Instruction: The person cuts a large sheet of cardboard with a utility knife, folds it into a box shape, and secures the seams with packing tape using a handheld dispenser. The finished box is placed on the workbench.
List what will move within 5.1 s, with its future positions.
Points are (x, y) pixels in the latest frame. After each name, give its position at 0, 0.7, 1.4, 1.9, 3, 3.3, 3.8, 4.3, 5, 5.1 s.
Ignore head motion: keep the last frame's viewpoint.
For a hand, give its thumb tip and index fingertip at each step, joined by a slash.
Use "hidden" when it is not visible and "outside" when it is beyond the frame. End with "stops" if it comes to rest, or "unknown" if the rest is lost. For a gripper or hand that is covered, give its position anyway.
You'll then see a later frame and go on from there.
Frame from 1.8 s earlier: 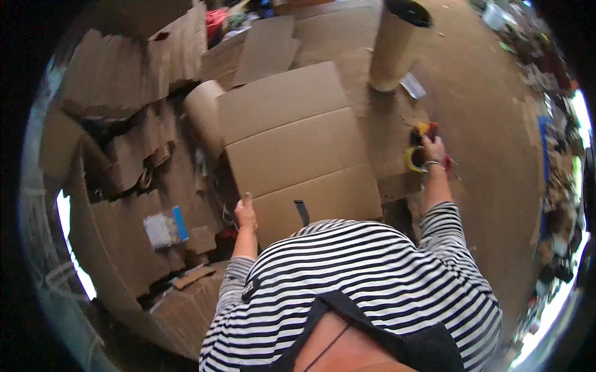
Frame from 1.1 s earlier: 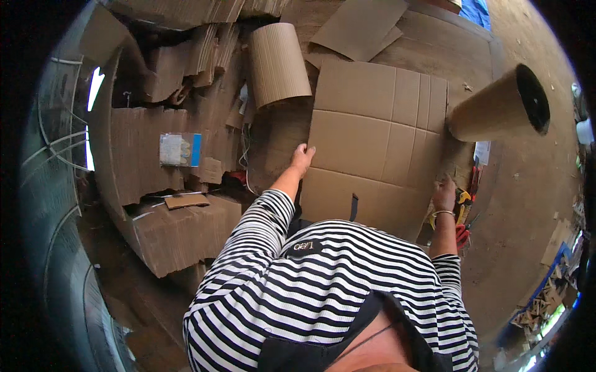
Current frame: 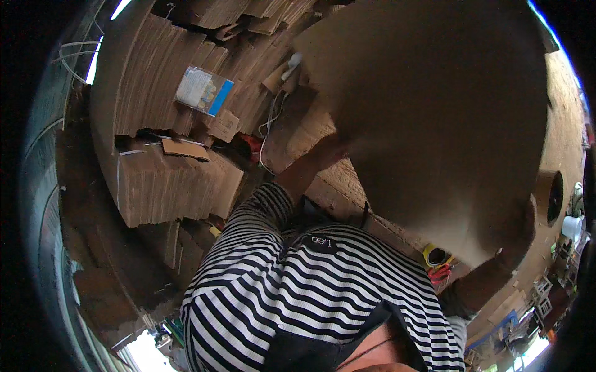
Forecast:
large creased cardboard sheet: (438, 121) (323, 145) (338, 144) (340, 143) (370, 156) (376, 160) (364, 158) stops
cylinder wrapped in corrugated paper: (550, 197) (550, 197) (550, 197) (550, 197) (550, 197) (550, 197) (514, 205) (485, 216) (432, 184) (433, 180)
curved corrugated paper sheet: (339, 44) (337, 43) (354, 17) (383, 22) (377, 29) stops
left hand: (348, 133)/(353, 132) (300, 69)/(298, 69) (320, 45)/(307, 43) (353, 55)/(350, 36) (375, 112)/(385, 100) (375, 148)/(388, 135) (490, 139)/(483, 122) (418, 180)/(427, 173) (411, 181)/(411, 153) (428, 179)/(425, 148)
right hand: (514, 222)/(523, 202) (387, 199)/(390, 177) (381, 198)/(386, 179) (407, 148)/(411, 144) (418, 210)/(435, 205) (513, 231)/(523, 236) (526, 180)/(532, 172) (439, 210)/(469, 197) (467, 184)/(453, 177) (465, 181)/(451, 174)

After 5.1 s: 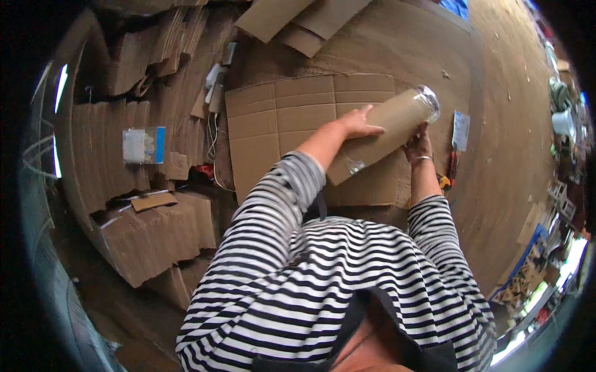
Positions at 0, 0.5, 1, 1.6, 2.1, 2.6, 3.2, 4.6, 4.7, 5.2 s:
large creased cardboard sheet: (303, 130) (303, 130) (303, 130) (315, 146) (311, 147) (337, 131) (336, 118) (323, 149) stops
cylinder wrapped in corrugated paper: (384, 133) (324, 128) (302, 135) (302, 135) (302, 135) (355, 124) (373, 93) (372, 153) stops
left hand: (381, 134)/(369, 105) (329, 133)/(309, 102) (278, 129)/(259, 118) (233, 129)/(230, 131) (270, 119)/(262, 101) (332, 106)/(347, 92) (330, 113)/(340, 86) (330, 165)/(351, 135) (333, 167)/(354, 135) (336, 173)/(356, 137)
right hand: (426, 122)/(411, 120) (343, 98)/(359, 90) (387, 111)/(404, 106) (396, 118)/(403, 119) (343, 126)/(346, 121) (334, 133)/(348, 131) (385, 117)/(409, 103) (357, 157)/(362, 152) (356, 153)/(360, 151) (355, 147)/(366, 149)

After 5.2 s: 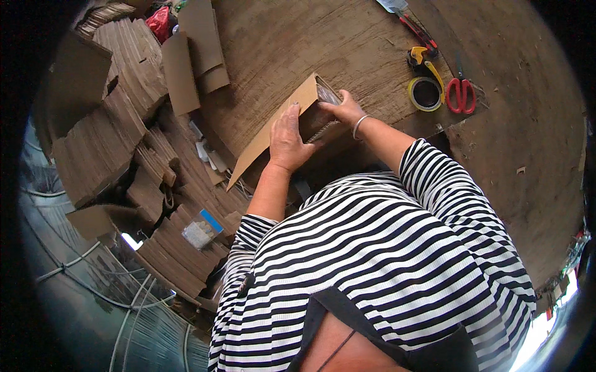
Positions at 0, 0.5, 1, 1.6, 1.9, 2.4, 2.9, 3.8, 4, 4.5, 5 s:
large creased cardboard sheet: (291, 135) (285, 140) (276, 150) (275, 151) (282, 150) (297, 139) (310, 137) (303, 147) (303, 147) (311, 139) (322, 145)
yellow tape dispenser: (426, 81) (426, 81) (426, 81) (426, 81) (426, 81) (426, 81) (412, 75) (317, 113) (324, 115) (337, 121) (344, 117)
left hand: (318, 141)/(297, 105) (314, 138)/(301, 108) (288, 156)/(266, 135) (302, 139)/(288, 126) (301, 147)/(287, 127) (315, 130)/(298, 107) (311, 119)/(297, 102) (293, 100)/(312, 100) (303, 99)/(312, 101) (278, 82)/(286, 84) (314, 86)/(309, 84)
right hand: (317, 105)/(341, 92) (329, 110)/(335, 76) (336, 118)/(309, 94) (336, 112)/(312, 93) (331, 111)/(310, 94) (364, 88)/(354, 65) (420, 79)/(424, 58) (347, 131)/(319, 101) (353, 134)/(324, 103) (363, 148)/(336, 109) (368, 139)/(345, 106)

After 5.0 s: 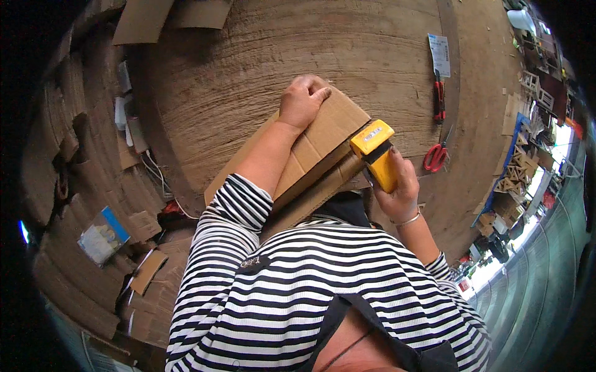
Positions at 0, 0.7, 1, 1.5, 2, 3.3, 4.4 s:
large creased cardboard sheet: (298, 158) (278, 155) (274, 164) (282, 158) (287, 154) (293, 150) (284, 200)
yellow tape dispenser: (376, 153) (368, 143) (371, 140) (407, 175) (391, 173) (387, 121) (355, 212)
left hand: (326, 91)/(319, 84) (345, 162)/(333, 110) (343, 139)/(327, 102) (338, 125)/(326, 97) (323, 124)/(317, 98) (344, 120)/(317, 90) (318, 192)/(326, 188)
right hand: (380, 179)/(392, 147) (369, 161)/(387, 141) (375, 166)/(389, 130) (414, 199)/(421, 164) (393, 192)/(397, 170) (382, 133)/(403, 113) (368, 221)/(377, 210)

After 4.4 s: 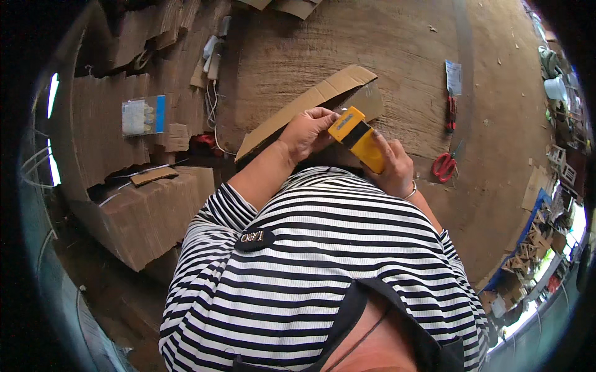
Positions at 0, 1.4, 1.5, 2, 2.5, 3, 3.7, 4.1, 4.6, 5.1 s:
large creased cardboard sheet: (307, 112) (320, 118) (329, 117) (313, 118) (319, 117) (320, 121) (322, 119) (312, 119) (308, 124) (296, 126)
yellow tape dispenser: (358, 139) (356, 145) (356, 143) (354, 144) (370, 176) (349, 143) (365, 129) (369, 130) (366, 157) (315, 177)
left hand: (333, 112)/(340, 116) (327, 104)/(331, 91) (330, 97)/(329, 88) (326, 117)/(323, 95) (319, 106)/(321, 91) (322, 110)/(322, 90) (335, 101)/(329, 82) (324, 111)/(318, 91) (279, 144)/(277, 128) (299, 145)/(311, 148)
right hand: (368, 165)/(375, 132) (358, 170)/(364, 139) (358, 167)/(364, 137) (356, 168)/(365, 138) (366, 200)/(377, 174) (345, 161)/(351, 139) (358, 135)/(382, 125) (360, 135)/(387, 129) (358, 178)/(381, 154) (326, 201)/(326, 174)

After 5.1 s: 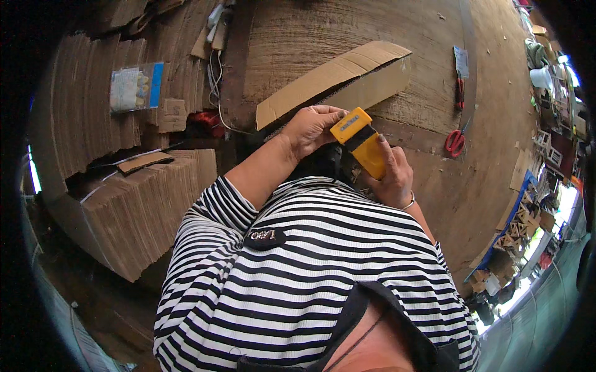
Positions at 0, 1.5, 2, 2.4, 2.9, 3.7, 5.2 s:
large creased cardboard sheet: (335, 88) (341, 100) (335, 96) (344, 91) (350, 97) (309, 56) (282, 23)
yellow tape dispenser: (360, 141) (356, 142) (348, 134) (355, 133) (343, 128) (329, 106) (298, 54)
left hand: (339, 109)/(349, 113) (311, 73)/(309, 71) (302, 76)/(303, 81) (314, 106)/(319, 86) (316, 99)/(317, 82) (282, 24)/(269, 28) outside/(255, 1)
right hand: (368, 169)/(379, 135) (364, 166)/(370, 136) (358, 157)/(361, 130) (361, 162)/(367, 131) (346, 148)/(346, 127) (336, 128)/(334, 103) (297, 69)/(296, 68)

